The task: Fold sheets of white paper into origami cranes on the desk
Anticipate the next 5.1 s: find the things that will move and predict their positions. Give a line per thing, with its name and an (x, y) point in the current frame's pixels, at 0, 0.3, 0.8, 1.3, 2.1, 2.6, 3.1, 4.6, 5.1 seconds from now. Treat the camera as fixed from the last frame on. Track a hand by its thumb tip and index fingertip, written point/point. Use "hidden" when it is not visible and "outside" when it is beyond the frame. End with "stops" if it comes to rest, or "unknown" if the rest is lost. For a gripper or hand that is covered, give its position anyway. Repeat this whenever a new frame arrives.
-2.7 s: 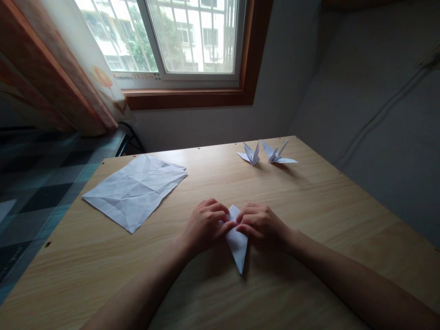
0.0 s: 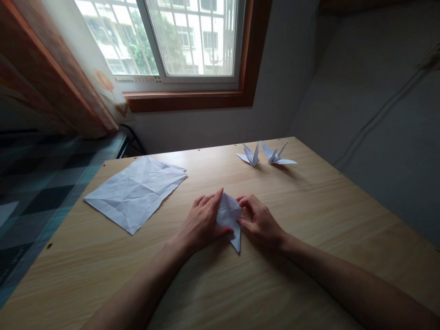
white origami paper: (230, 215) (232, 223) (235, 224) (218, 193) (233, 227) (236, 225) (234, 226) (234, 218) (233, 212)
left hand: (229, 227)/(224, 189) (223, 222)/(229, 222) (225, 223)/(228, 227) (209, 199)/(206, 203) (230, 222)/(232, 205) (229, 222)/(231, 221) (225, 216)/(228, 221) (229, 219)/(227, 211) (224, 212)/(221, 193)
right hand: (240, 219)/(239, 211) (240, 217)/(239, 200) (247, 211)/(235, 208) (253, 202)/(246, 200) (245, 217)/(238, 221) (249, 215)/(244, 219) (245, 243)/(240, 218) (242, 212)/(244, 206) (243, 207)/(245, 206)

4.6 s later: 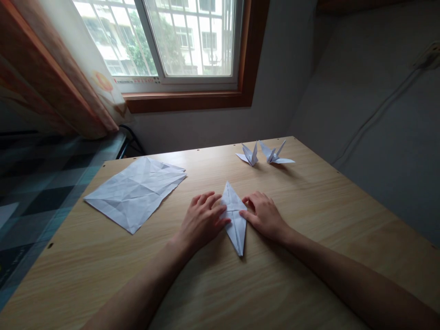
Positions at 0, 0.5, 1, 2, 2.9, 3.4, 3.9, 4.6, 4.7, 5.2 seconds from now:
left hand: (228, 218)/(226, 210) (223, 211)/(221, 192) (215, 210)/(220, 211) (229, 219)/(222, 218) (220, 211)/(219, 215) (218, 222)/(226, 223) (222, 222)/(224, 207) (228, 223)/(221, 204) (226, 220)/(223, 212) (223, 214)/(222, 221)
right hand: (241, 211)/(243, 205) (242, 205)/(244, 204) (254, 207)/(248, 210) (240, 214)/(237, 202) (243, 208)/(237, 203) (246, 214)/(235, 216) (242, 211)/(236, 208) (249, 215)/(244, 220) (250, 220)/(245, 226) (246, 205)/(248, 189)

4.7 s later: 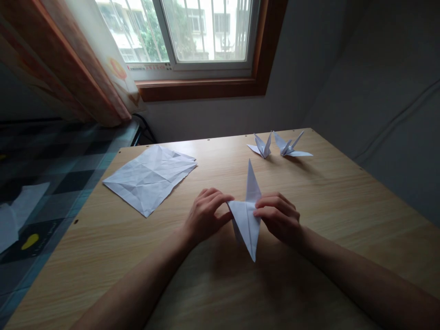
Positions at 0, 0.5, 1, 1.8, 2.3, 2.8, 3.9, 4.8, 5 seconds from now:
white origami paper: (247, 214) (244, 202) (242, 199) (244, 208) (249, 211) (245, 195) (251, 214) (241, 202) (243, 202)
left hand: (236, 210)/(232, 202) (233, 204)/(231, 211) (230, 203)/(232, 204) (224, 200)/(231, 205) (234, 205)/(234, 203) (234, 205)/(229, 196) (236, 214)/(237, 219) (226, 197)/(236, 203) (236, 206)/(239, 201)
right hand: (260, 212)/(255, 218) (257, 197)/(260, 180) (250, 203)/(255, 184) (253, 205)/(253, 207) (255, 203)/(255, 202) (256, 201)/(263, 192) (256, 204)/(260, 203) (255, 198)/(252, 197) (256, 197)/(251, 196)

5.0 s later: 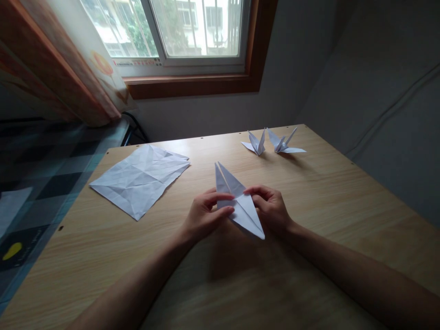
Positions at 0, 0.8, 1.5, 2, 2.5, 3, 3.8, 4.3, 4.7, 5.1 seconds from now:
white origami paper: (237, 202) (233, 190) (229, 205) (235, 210) (233, 206) (231, 206) (234, 204) (236, 202) (236, 202) (238, 205)
left hand: (230, 206)/(233, 200) (227, 200)/(217, 175) (193, 188)/(203, 183) (232, 211)/(240, 202) (233, 218)/(228, 190) (234, 221)/(225, 189) (229, 206)/(224, 212) (228, 211)/(234, 209) (232, 216)/(238, 211) (235, 218)/(239, 216)
right hand: (250, 196)/(245, 195) (243, 203)/(246, 186) (248, 206)/(244, 212) (237, 212)/(228, 192) (234, 222)/(232, 190) (243, 223)/(238, 202) (242, 205)/(244, 210) (243, 206)/(235, 191) (240, 204)/(233, 192) (243, 197)/(236, 197)

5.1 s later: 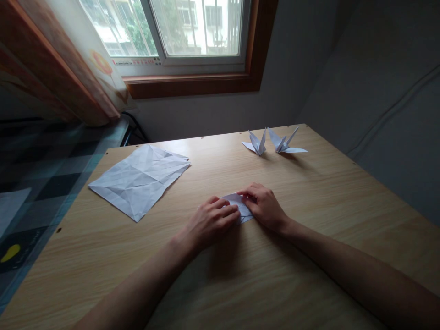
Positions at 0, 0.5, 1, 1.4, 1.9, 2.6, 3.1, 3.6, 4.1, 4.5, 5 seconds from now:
left hand: (236, 219)/(240, 217) (233, 214)/(235, 211) (234, 212)/(233, 210) (235, 213)/(235, 212) (235, 214)/(238, 209) (225, 207)/(233, 203) (234, 214)/(234, 211) (234, 212)/(227, 216) (230, 207)/(227, 205) (232, 216)/(237, 211) (231, 215)/(237, 209)
right hand: (244, 198)/(237, 197) (243, 204)/(238, 208) (241, 205)/(240, 197) (240, 206)/(243, 198) (243, 201)/(245, 202) (242, 215)/(244, 221) (242, 218)/(243, 218) (240, 213)/(242, 217) (243, 208)/(239, 203) (243, 209)/(234, 192) (243, 207)/(232, 195)

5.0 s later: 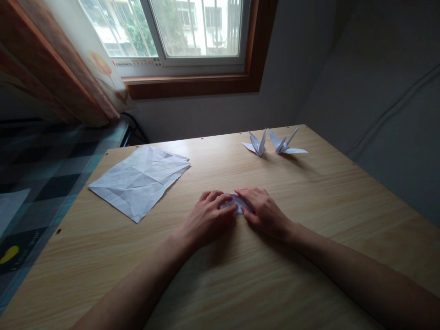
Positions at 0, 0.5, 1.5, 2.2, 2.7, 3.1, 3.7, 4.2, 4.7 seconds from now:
left hand: (231, 216)/(237, 209) (232, 212)/(233, 214) (232, 209)/(228, 207) (240, 207)/(233, 204) (232, 202)/(231, 206) (233, 201)/(223, 200) (234, 203)/(225, 195) (234, 203)/(225, 196) (232, 202)/(226, 187)
right hand: (243, 208)/(232, 195) (242, 209)/(234, 206) (243, 206)/(239, 204) (236, 204)/(238, 204) (237, 203)/(238, 204) (236, 203)/(243, 209) stops

